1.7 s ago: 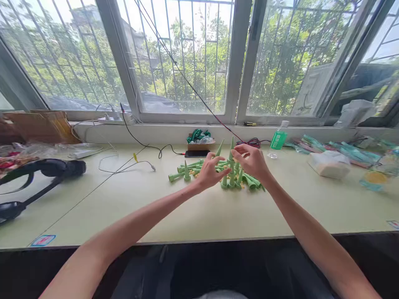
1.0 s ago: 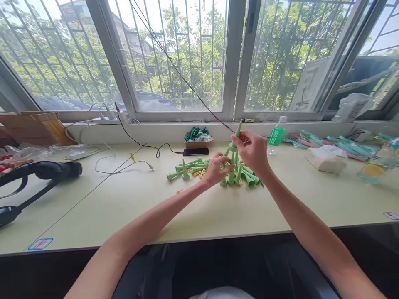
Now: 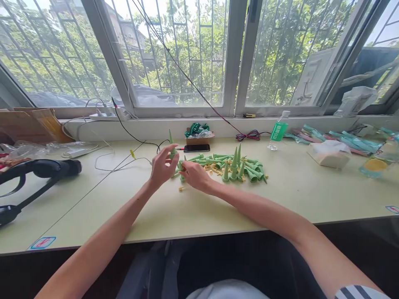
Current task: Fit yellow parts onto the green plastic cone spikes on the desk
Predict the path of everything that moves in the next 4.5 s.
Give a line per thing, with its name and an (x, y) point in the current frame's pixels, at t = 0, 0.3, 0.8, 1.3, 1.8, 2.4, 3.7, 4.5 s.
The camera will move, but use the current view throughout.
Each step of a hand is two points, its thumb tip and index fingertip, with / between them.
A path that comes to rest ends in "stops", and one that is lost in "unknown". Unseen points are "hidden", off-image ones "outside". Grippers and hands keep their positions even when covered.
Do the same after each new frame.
green plastic cone spike: (171, 147) (173, 148) (183, 156) (197, 166) (198, 167) (198, 167) (199, 166) (194, 160)
small yellow plastic part: (181, 189) (181, 189) (193, 179) (202, 171) (203, 171) (203, 171) (204, 169) (205, 165)
left hand: (178, 155)/(178, 146) (178, 157)/(179, 148) (188, 166)/(189, 156) (201, 175)/(203, 168) (201, 177)/(204, 169) (201, 178)/(204, 169) (205, 175)/(204, 165) (203, 171)/(202, 166)
right hand: (181, 172)/(183, 172) (182, 172)/(185, 168) (184, 190)/(184, 190) (207, 176)/(206, 177) (205, 175)/(200, 169) (207, 174)/(201, 169) (208, 171)/(204, 171) (209, 161)/(204, 162)

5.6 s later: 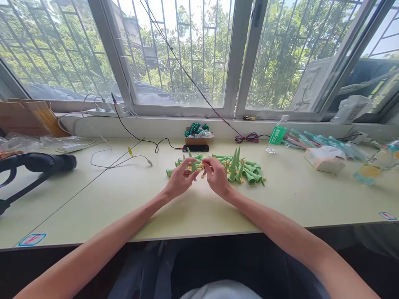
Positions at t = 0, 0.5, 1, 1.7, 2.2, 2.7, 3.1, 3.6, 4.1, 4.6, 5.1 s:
right hand: (206, 163)/(201, 164) (205, 163)/(201, 164) (205, 163)/(202, 164) (204, 164)/(201, 165) (203, 164)/(201, 166) (199, 168)/(197, 166) (200, 167)/(198, 166) (200, 167)/(199, 170) (201, 166)/(201, 172) (202, 166)/(201, 169) (200, 168)/(198, 166)

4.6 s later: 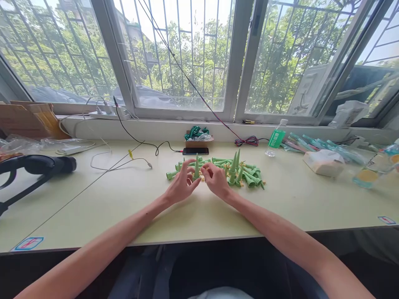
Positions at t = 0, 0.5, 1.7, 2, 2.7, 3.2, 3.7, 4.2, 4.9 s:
green plastic cone spike: (196, 169) (195, 166) (195, 173) (195, 175) (202, 170) (204, 169) (203, 176) (202, 176) (202, 171)
left hand: (201, 178)/(197, 162) (201, 176)/(195, 161) (199, 181)/(198, 168) (198, 182)/(198, 170) (206, 178)/(206, 169) (209, 177)/(202, 176) (210, 184)/(206, 185) (208, 182)/(198, 185) (208, 178)/(205, 179)
right hand: (202, 168)/(201, 171) (200, 171)/(198, 168) (201, 173)/(202, 181) (201, 175)/(201, 184) (207, 174)/(208, 183) (209, 173)/(211, 182) stops

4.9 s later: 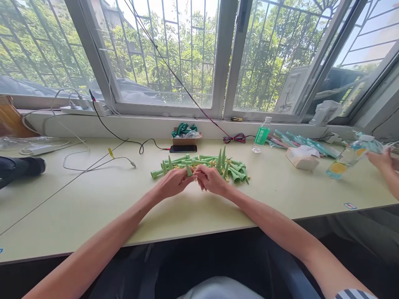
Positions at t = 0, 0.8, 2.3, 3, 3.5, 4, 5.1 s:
left hand: (195, 177)/(192, 178) (195, 175)/(188, 178) (191, 165)/(190, 176) (198, 179)/(198, 179) stops

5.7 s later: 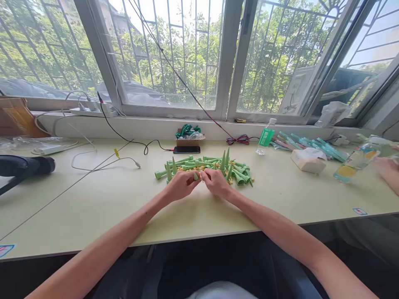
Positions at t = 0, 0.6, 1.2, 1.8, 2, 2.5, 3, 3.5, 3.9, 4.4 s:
left hand: (201, 180)/(200, 183) (200, 175)/(197, 177) (198, 176)/(196, 179) (198, 176)/(196, 179) (198, 176)/(196, 178) (198, 177)/(198, 177) (195, 166)/(193, 168) (198, 167)/(195, 165) (198, 171)/(199, 165) (199, 173)/(198, 162)
right hand: (201, 172)/(206, 182) (201, 174)/(197, 176) (200, 176)/(200, 180) (200, 176)/(204, 183) (200, 176)/(205, 183) (201, 172)/(205, 182) (205, 167)/(206, 176) stops

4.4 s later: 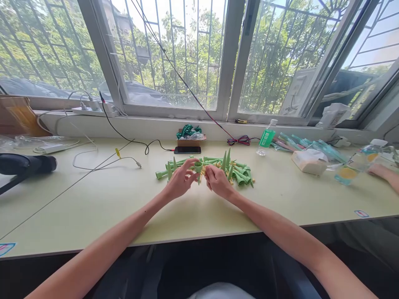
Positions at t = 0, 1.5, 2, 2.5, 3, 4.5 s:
left hand: (200, 173)/(199, 162) (202, 178)/(198, 158) (199, 167)/(199, 164) (201, 169)/(199, 166) (203, 178)/(200, 166) (194, 162)/(203, 181)

